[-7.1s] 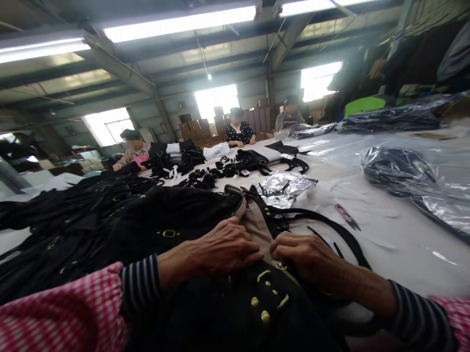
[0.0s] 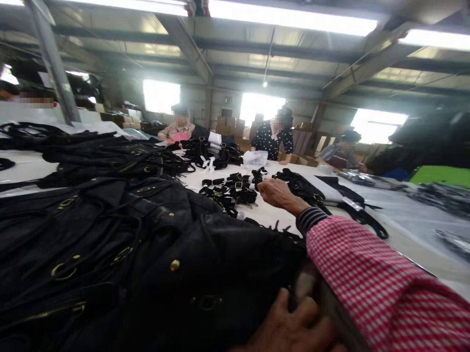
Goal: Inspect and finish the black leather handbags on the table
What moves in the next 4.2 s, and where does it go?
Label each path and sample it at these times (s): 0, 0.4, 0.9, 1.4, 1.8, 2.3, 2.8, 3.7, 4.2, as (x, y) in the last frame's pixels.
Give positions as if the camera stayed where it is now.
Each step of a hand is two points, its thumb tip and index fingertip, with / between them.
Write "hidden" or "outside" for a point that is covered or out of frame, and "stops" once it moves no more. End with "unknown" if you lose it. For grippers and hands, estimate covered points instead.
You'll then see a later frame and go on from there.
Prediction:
bundled black strap with gold clasps: (257, 188) (430, 286) outside outside outside outside outside outside outside
right hand: (263, 192)/(262, 195) outside outside outside outside outside outside outside outside

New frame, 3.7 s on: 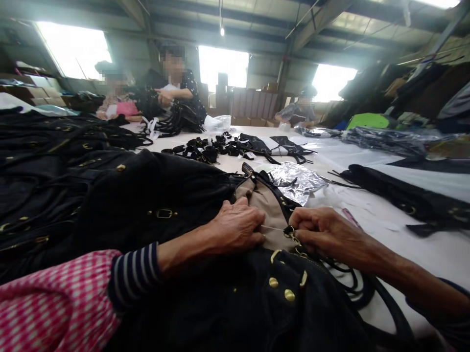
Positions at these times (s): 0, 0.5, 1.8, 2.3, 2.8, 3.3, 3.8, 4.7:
bundled black strap with gold clasps: (303, 242) (295, 243) (289, 240) (277, 240) (273, 240) (267, 238) (267, 242) hidden
thin plastic loop fastener: (273, 229) hidden hidden hidden hidden hidden hidden (266, 216)
left hand: (261, 238)/(257, 233) (253, 222)/(248, 227) (252, 220)/(245, 224) (249, 226)/(253, 228) (244, 230)/(254, 231) (246, 228)/(252, 230) (249, 229)/(249, 230) (267, 208)/(255, 210)
right hand: (299, 239)/(297, 240) (295, 238)/(302, 242) (290, 233)/(294, 236) (284, 235)/(286, 236) (282, 236)/(285, 236) (281, 234)/(279, 238) (279, 237)/(269, 235) (278, 218)/(272, 222)

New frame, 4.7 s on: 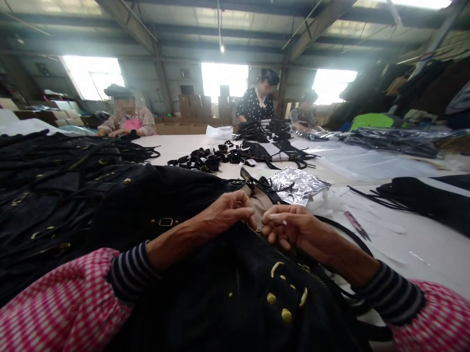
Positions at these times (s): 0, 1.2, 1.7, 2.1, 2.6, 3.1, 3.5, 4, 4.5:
black leather handbag with beige lining: (257, 272) (257, 272) (257, 272) (257, 272) (257, 272) (271, 263) (256, 257) (264, 251) (265, 245)
thin plastic loop fastener: (260, 220) (249, 211) (249, 213) (250, 215) (247, 217) hidden hidden hidden hidden
left hand: (260, 212)/(250, 214) (250, 210)/(247, 217) (250, 214)/(249, 219) (250, 214)/(246, 223) (250, 218)/(245, 229) (270, 213)/(259, 216) (313, 224)/(297, 217) (316, 238)/(299, 237) (316, 231)/(300, 225)
right hand: (271, 221)/(267, 225) (252, 205)/(254, 213) (247, 207)/(253, 217) (248, 211)/(253, 222) (247, 219)/(252, 230) (331, 210)/(324, 211) (318, 221)/(309, 207) (307, 210)/(304, 213) (306, 198)/(302, 200)

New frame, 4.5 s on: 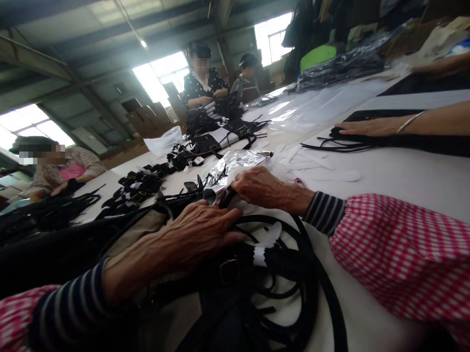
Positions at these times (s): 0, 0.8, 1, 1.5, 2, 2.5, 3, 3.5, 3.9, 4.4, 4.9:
black leather handbag with beige lining: (165, 303) (160, 322) (158, 319) (163, 313) (160, 323) (151, 340) outside outside outside outside outside
small light green packet: hidden hidden hidden hidden (248, 223) (242, 224) (213, 221) (163, 216) (140, 256) (143, 254) (142, 284)
left hand: (244, 238)/(233, 232) (235, 255)/(219, 248) (235, 255)/(219, 248) (234, 255)/(219, 249) (228, 260)/(219, 256) (204, 257)/(215, 233) (63, 315)/(87, 309) (89, 323)/(109, 315) outside (83, 336)/(130, 306) (110, 308)/(110, 319)
right hand: (241, 188)/(241, 191) (248, 211)/(241, 209) (247, 214)/(232, 205) (235, 223)/(225, 219) (257, 216)/(256, 224) (249, 220)/(250, 225) (252, 210)/(252, 215) (158, 223)/(171, 222) (144, 258)/(147, 260) (142, 256)/(147, 262) (152, 277)/(155, 285)

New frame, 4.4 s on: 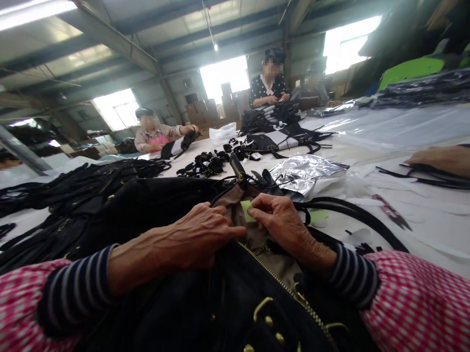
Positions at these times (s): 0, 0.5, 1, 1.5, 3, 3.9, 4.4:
black leather handbag with beige lining: (246, 284) (245, 286) (246, 295) (245, 295) (259, 305) (252, 311) (255, 306)
bundled black strap with gold clasps: (354, 243) hidden hidden hidden (330, 248) hidden hidden
small light green packet: (248, 210) (244, 231) hidden hidden hidden hidden hidden
left hand: (210, 248)/(235, 242) (223, 238)/(226, 245) (218, 234)/(222, 239) (216, 237)/(221, 242) (215, 278)/(230, 294) (219, 305)/(214, 325) (226, 285)/(238, 322)
right hand: (249, 212)/(250, 217) (250, 229)/(254, 235) (239, 229)/(242, 230) (237, 231)/(242, 234) (343, 258)/(322, 245) (251, 197)/(252, 199) (318, 203)/(318, 206)

